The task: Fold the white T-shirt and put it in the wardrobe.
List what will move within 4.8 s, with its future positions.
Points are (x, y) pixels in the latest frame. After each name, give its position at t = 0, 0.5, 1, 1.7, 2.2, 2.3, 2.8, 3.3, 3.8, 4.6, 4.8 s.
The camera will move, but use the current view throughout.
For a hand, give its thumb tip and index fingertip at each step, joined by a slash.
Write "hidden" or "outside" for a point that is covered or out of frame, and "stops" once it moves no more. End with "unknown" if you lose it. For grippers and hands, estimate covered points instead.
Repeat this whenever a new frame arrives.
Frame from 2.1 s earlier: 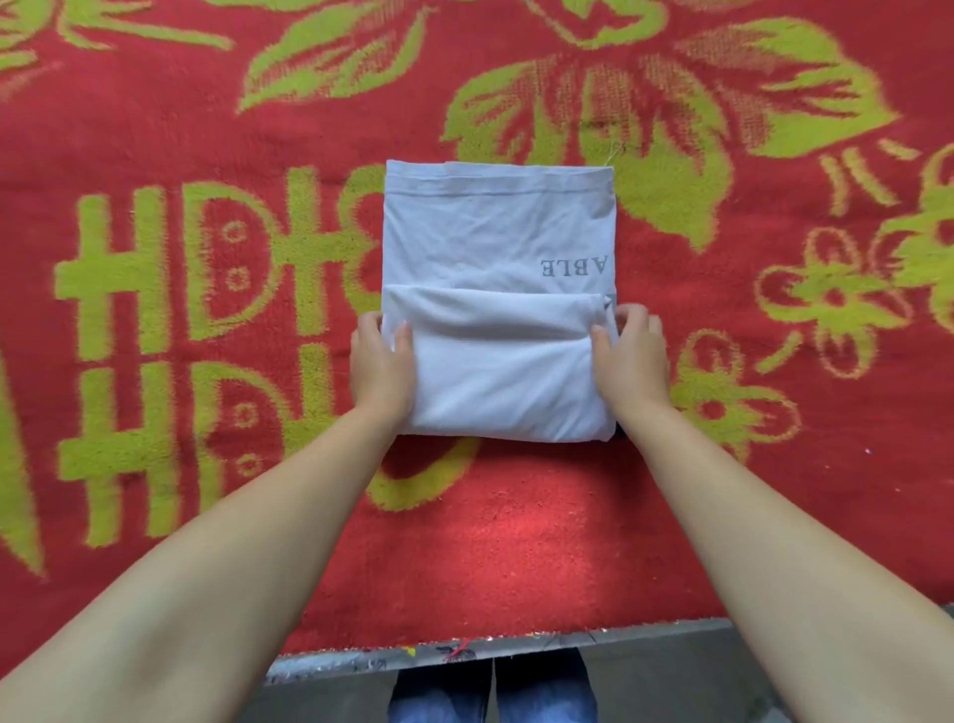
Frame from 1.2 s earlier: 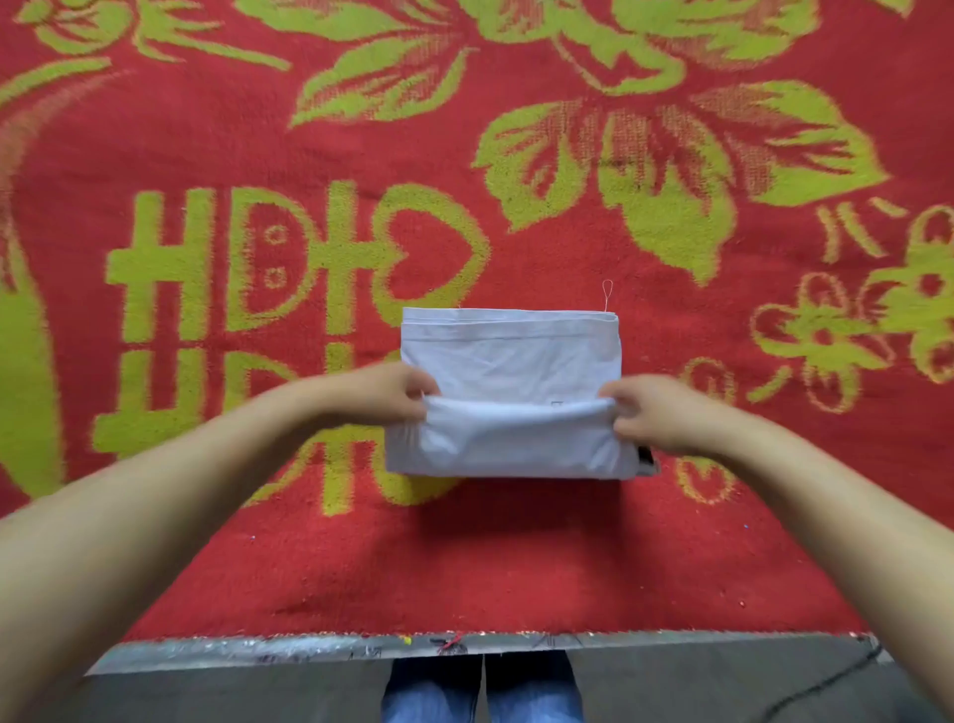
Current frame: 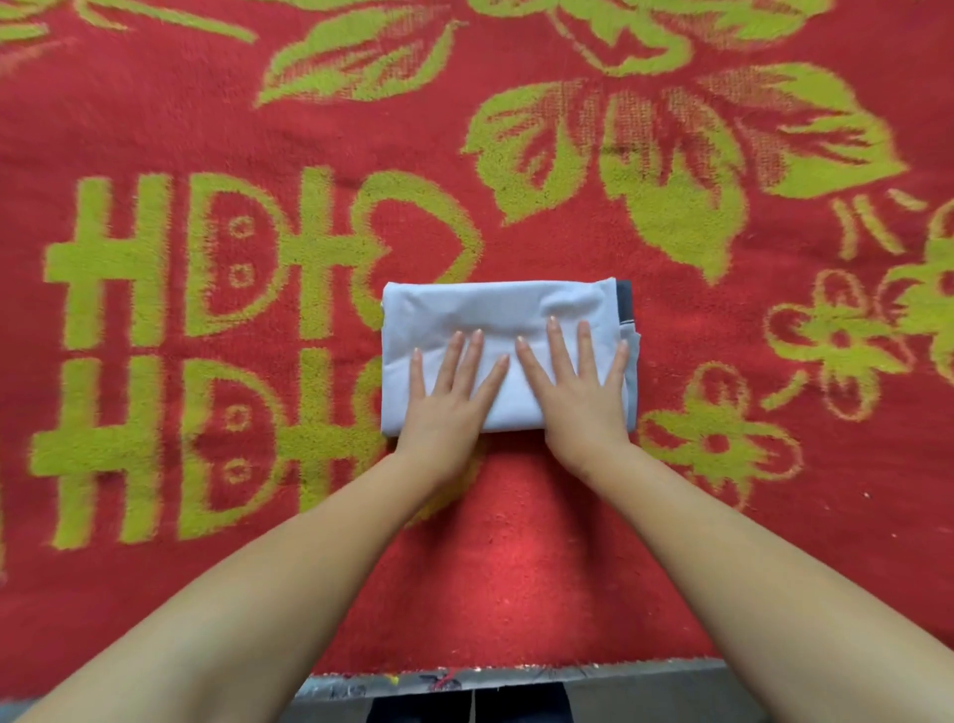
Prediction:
white T-shirt: (508, 355) (532, 300) hidden hidden hidden hidden hidden hidden outside outside outside
left hand: (463, 413)/(497, 349) (433, 316)/(498, 206) unknown
right hand: (553, 396)/(524, 332) (610, 301)/(547, 206) unknown

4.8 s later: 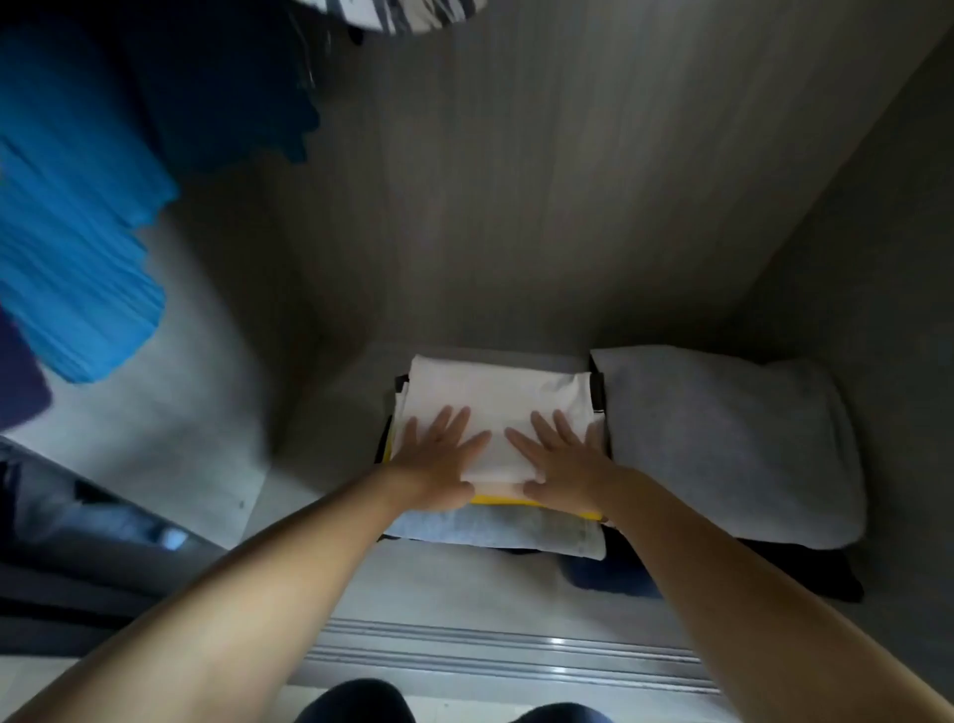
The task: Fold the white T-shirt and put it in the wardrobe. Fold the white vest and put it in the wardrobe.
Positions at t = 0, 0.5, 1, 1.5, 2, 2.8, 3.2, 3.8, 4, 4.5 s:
left hand: (462, 479)/(485, 424) (621, 299)/(619, 293) unknown
right hand: (518, 480)/(507, 424) (683, 284)/(664, 300) unknown

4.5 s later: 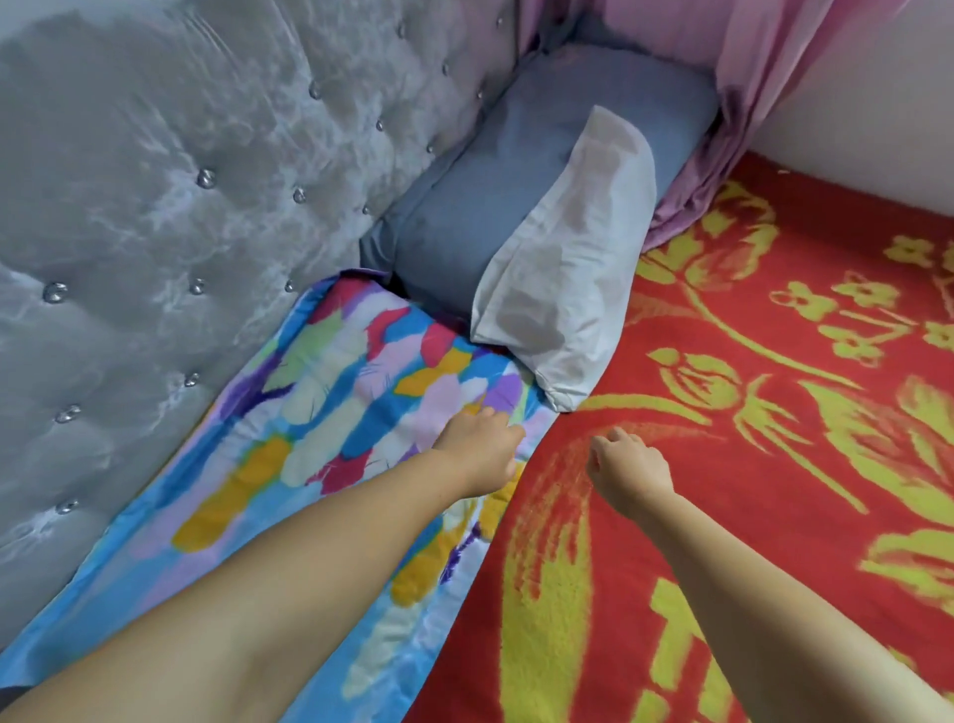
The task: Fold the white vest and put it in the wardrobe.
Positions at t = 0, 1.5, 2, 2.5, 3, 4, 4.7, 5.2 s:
white sleeveless vest: (571, 261) (555, 460) (618, 658) outside outside hidden hidden hidden
left hand: (510, 444)/(508, 429) (499, 551)/(506, 562) (659, 649)/(628, 628) unknown
right hand: (591, 448)/(597, 452) (525, 573)/(547, 514) (789, 652)/(746, 681) unknown

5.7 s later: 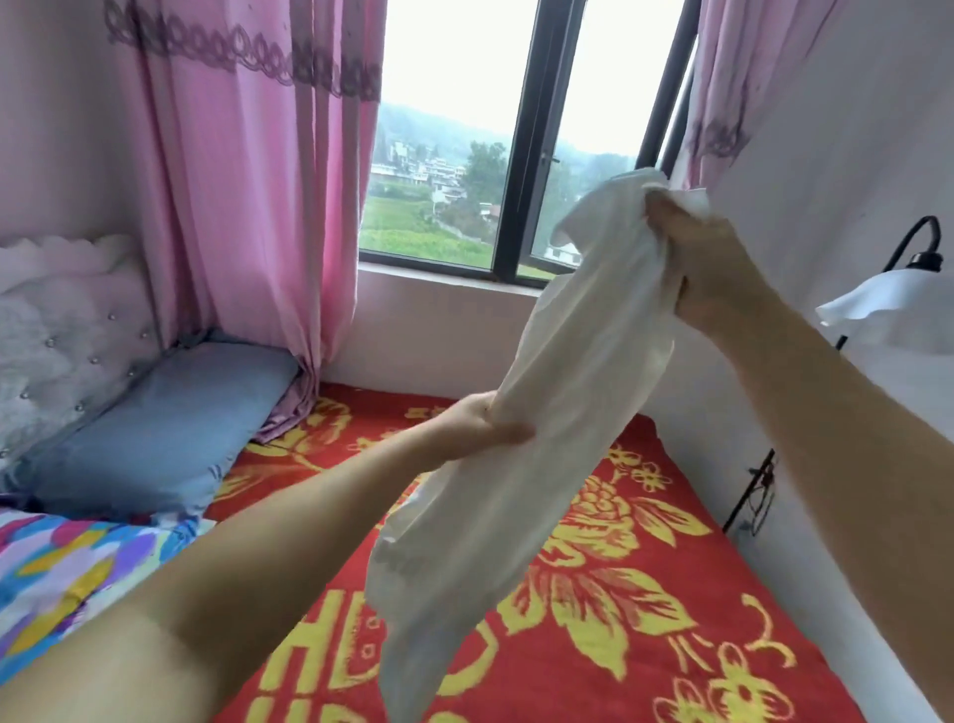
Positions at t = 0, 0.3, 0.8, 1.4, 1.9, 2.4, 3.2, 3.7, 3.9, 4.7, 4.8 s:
white sleeveless vest: (529, 447) (577, 517) (482, 534) (519, 543) (526, 522) (526, 540) (536, 528) (530, 539) (529, 544) (539, 550) (531, 544)
left hand: (533, 436)/(536, 416) (475, 441)/(467, 452) (570, 407)/(559, 396) (545, 370)/(561, 383) (525, 496)/(506, 483) (518, 324)/(512, 346) (498, 404)/(472, 413) (496, 342)/(483, 341) (423, 354)/(436, 351) (459, 334)/(440, 353) (449, 333)/(434, 353)
right hand: (638, 195)/(623, 206) (773, 317)/(765, 323) (575, 404)/(561, 404) (546, 437)/(526, 421) (647, 323)/(637, 345) (594, 353)/(595, 357) (616, 320)/(613, 335) (603, 349)/(608, 365) (629, 347)/(656, 369) (672, 395)/(673, 404) (672, 355)/(657, 377)

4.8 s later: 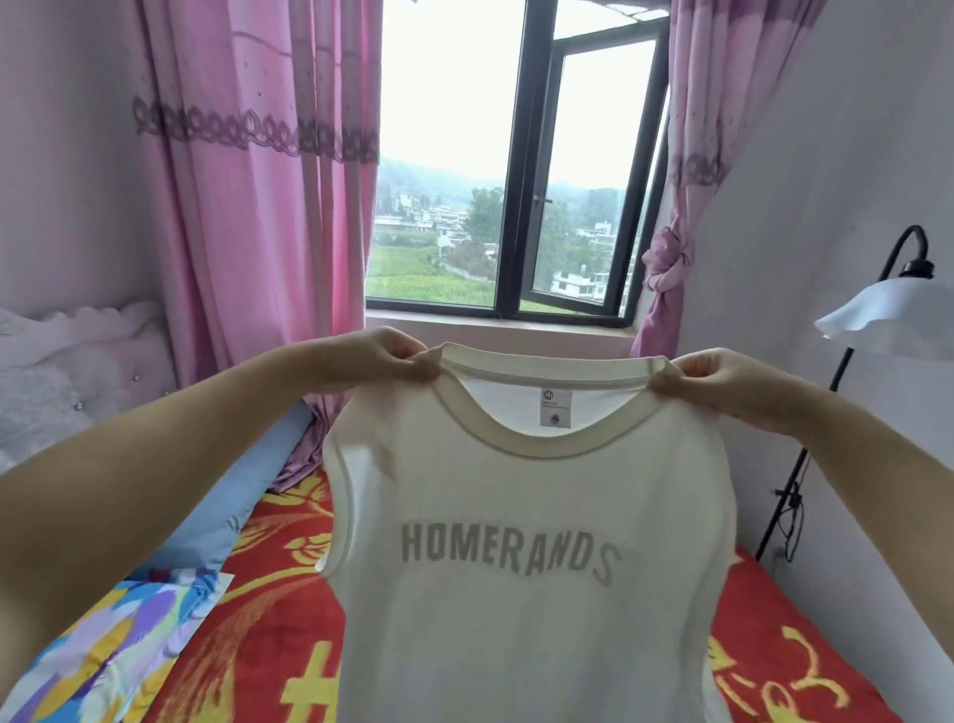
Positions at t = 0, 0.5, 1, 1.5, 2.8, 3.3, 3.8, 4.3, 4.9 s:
white sleeveless vest: (529, 574) (513, 558) (510, 563) (491, 534) (502, 466) (481, 721) (487, 703) (488, 706) (484, 699)
left hand: (439, 372)/(428, 392) (413, 375)/(408, 397) (436, 369)/(441, 385) (522, 357)/(542, 357) (439, 430)/(429, 423) outside outside outside outside
right hand: (651, 379)/(642, 401) (664, 400)/(656, 419) (597, 381)/(602, 404) (500, 342)/(484, 344) (538, 444)/(535, 448) outside outside (558, 594)/(546, 586) (536, 556)/(531, 553)

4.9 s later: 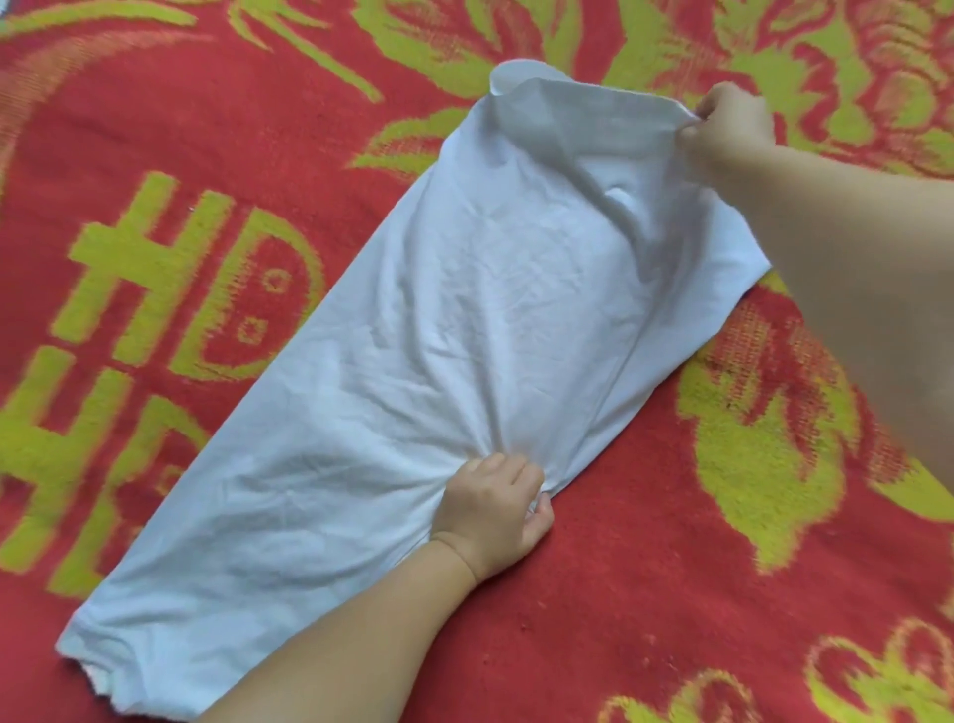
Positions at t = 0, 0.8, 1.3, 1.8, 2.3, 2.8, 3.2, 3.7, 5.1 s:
white sleeveless vest: (440, 380) (463, 410) (489, 397) (422, 444) (408, 450) (360, 532) (390, 486) (421, 467) (358, 550)
left hand: (541, 491)/(524, 499) (530, 589)/(535, 565) (272, 694)/(289, 643) outside (107, 626)/(152, 615) (23, 702)/(15, 685) (246, 508)/(273, 442) (187, 567)/(278, 548) (184, 706)/(269, 658)
right hand: (703, 130)/(693, 122) (805, 246)/(799, 238) (412, 653)/(395, 624) (324, 680)/outside (283, 714)/(287, 696) outside (331, 676)/(352, 631) (350, 704)/(329, 603) outside/(324, 675)

